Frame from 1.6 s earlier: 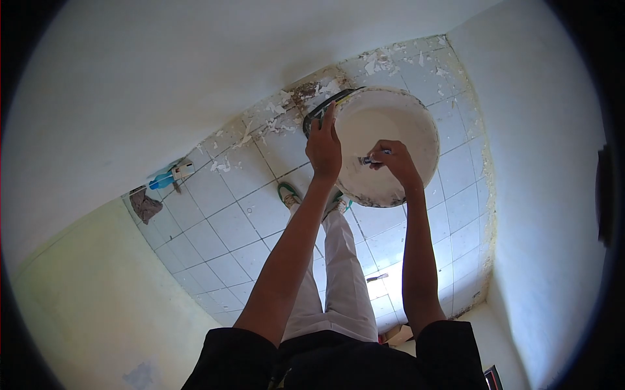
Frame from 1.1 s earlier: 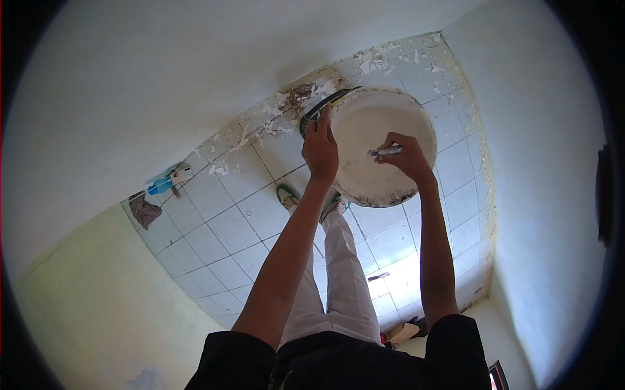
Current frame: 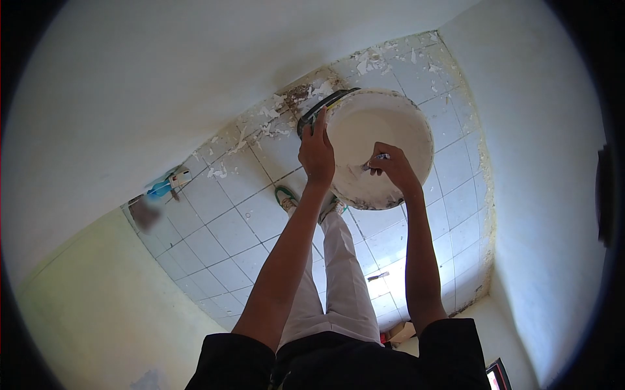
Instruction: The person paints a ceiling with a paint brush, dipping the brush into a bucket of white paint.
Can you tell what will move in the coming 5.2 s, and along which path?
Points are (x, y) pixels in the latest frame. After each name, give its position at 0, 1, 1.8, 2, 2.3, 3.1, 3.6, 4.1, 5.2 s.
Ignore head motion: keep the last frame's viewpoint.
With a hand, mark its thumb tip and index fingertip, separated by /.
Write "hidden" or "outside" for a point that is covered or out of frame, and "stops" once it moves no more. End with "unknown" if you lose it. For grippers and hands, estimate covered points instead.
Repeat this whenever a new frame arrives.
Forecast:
paint brush with blue and white handle: (369, 165) (367, 167) (368, 150) (364, 152) (368, 152) (372, 169) (363, 161) (361, 154) (394, 213)
left hand: (325, 127)/(323, 108) (324, 128)/(323, 108) (325, 127)/(323, 107) (325, 127)/(323, 107) (323, 127)/(323, 109) (325, 126)/(323, 107) (323, 127)/(323, 108) (324, 127)/(323, 109) (245, 225)/(255, 220)
right hand: (373, 161)/(376, 164) (367, 170)/(367, 169) (369, 146)/(367, 146) (370, 144)/(368, 145) (379, 150)/(375, 149) (382, 174)/(380, 168) (368, 159)/(370, 154) (367, 143)/(366, 142) (423, 229)/(422, 220)

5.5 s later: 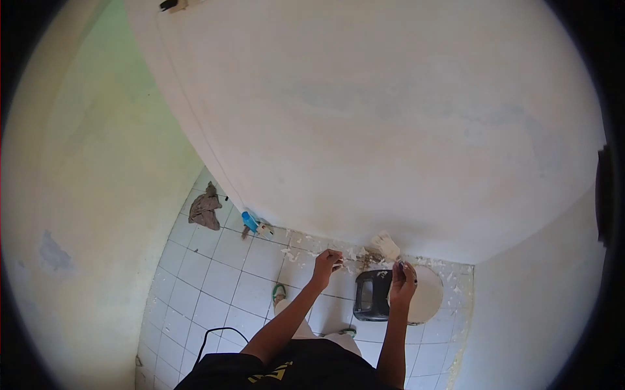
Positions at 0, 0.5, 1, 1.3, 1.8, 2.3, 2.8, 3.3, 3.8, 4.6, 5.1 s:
paint brush with blue and white handle: (394, 256) (335, 174) (326, 129) (309, 128) (306, 108) (316, 108) (357, 107) (377, 105) (371, 116) (400, 114) (381, 110)
left hand: (340, 253)/(339, 256) (264, 201)/(266, 204) (260, 157)/(264, 162) (261, 149)/(265, 154) (270, 132)/(274, 137) (275, 132)/(279, 137) (276, 136)/(280, 141) (284, 138)/(288, 144) (286, 140)/(290, 146) (298, 145)/(300, 150) unknown
right hand: (407, 269)/(407, 264) (339, 186)/(339, 182) (325, 142)/(325, 135) (307, 142)/(307, 135) (303, 123)/(302, 113) (312, 123)/(310, 113) (354, 121)/(354, 113) (372, 118)/(371, 111) (365, 129)/(364, 123) (398, 127)/(398, 120) (380, 124)/(380, 116)

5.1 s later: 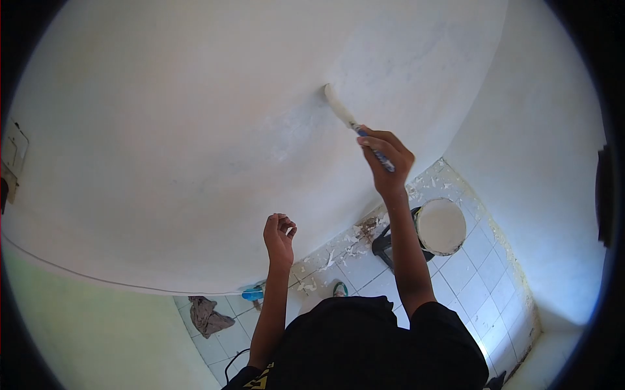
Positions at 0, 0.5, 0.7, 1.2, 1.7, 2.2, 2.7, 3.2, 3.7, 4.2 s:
paint brush with blue and white handle: (354, 126) (368, 125) (426, 96) (427, 89) (456, 81) (425, 106) (386, 138) (465, 88) (472, 99) (414, 134)
right hand: (364, 142)/(362, 136) (378, 143)/(377, 138) (426, 113)/(427, 107) (429, 105)/(432, 99) (458, 92)/(459, 89) (432, 120)/(433, 117) (395, 154)/(397, 148) (466, 96)/(466, 92) (478, 112)/(478, 107) (423, 148)/(424, 144)

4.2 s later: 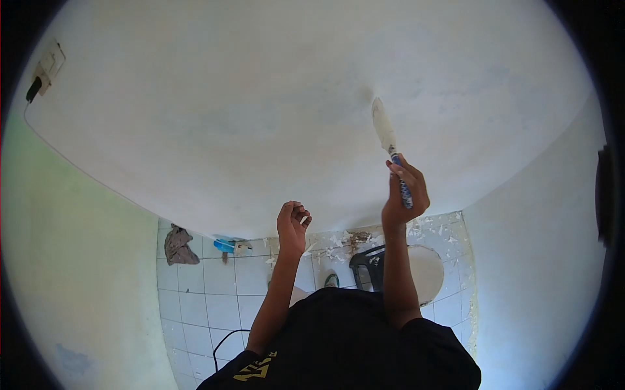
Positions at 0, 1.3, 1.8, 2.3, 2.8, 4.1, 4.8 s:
paint brush with blue and white handle: (392, 150) (196, 169) (186, 167) (170, 170) (171, 154) (156, 104) (203, 151)
left hand: (290, 203)/(296, 206) (186, 199)/(191, 202) (180, 205)/(185, 208) stops
right hand: (398, 169)/(397, 165) (204, 185)/(197, 179) (190, 184)/(181, 179) (175, 187)/(167, 184) (177, 165)/(174, 163) (169, 127)/(157, 123) (211, 164)/(205, 160)

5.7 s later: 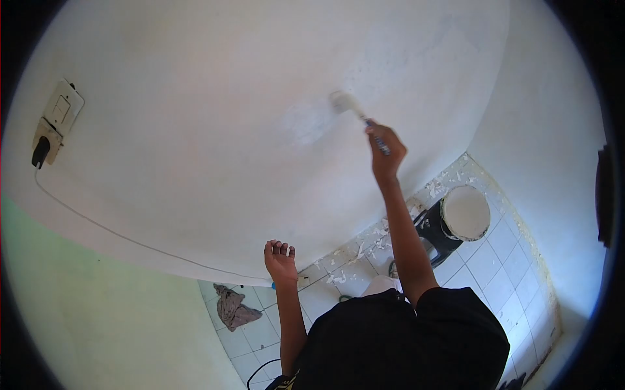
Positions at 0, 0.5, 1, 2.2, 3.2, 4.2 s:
paint brush with blue and white handle: (364, 119) (314, 169) (392, 87) (366, 148) (414, 96) (442, 66)
left hand: (268, 243)/(273, 245) (292, 214)/(298, 216) (306, 206)/(311, 207) (367, 191)/(371, 192) (379, 180)/(383, 183) (394, 166)/(397, 170)
right hand: (371, 133)/(370, 128) (323, 186)/(321, 181) (396, 101)/(396, 97) (374, 167)/(372, 160) (419, 112)/(421, 106) (445, 78)/(447, 72)

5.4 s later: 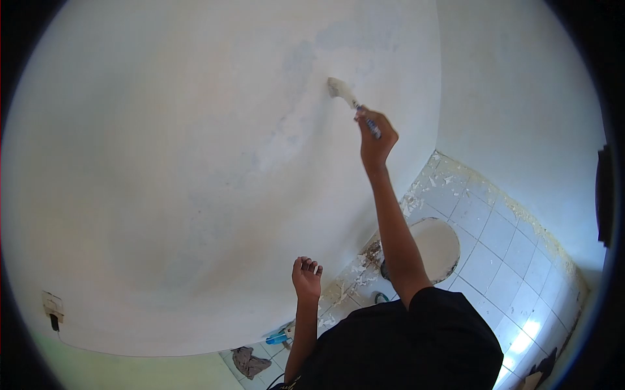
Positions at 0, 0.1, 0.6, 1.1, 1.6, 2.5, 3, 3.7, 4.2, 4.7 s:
paint brush with blue and white handle: (355, 105) (332, 130) (335, 132) (362, 107) (412, 229) (476, 210) (398, 90) (407, 61) (388, 74) (418, 60)
left hand: (299, 259)/(303, 262) (299, 261)/(304, 264) (313, 263)/(317, 265) (301, 285)/(305, 288) (335, 329)/(341, 329) (417, 284)/(421, 285) (430, 197)/(434, 196) (426, 206)/(430, 204) (429, 206)/(431, 205) (423, 221)/(427, 219)
right hand: (360, 117)/(361, 113) (338, 145)/(339, 140) (345, 141)/(344, 138) (365, 117)/(365, 113) (429, 234)/(428, 232) (494, 206)/(492, 205) (408, 89)/(407, 86) (415, 64)/(414, 60) (398, 80)/(395, 75) (426, 67)/(426, 64)

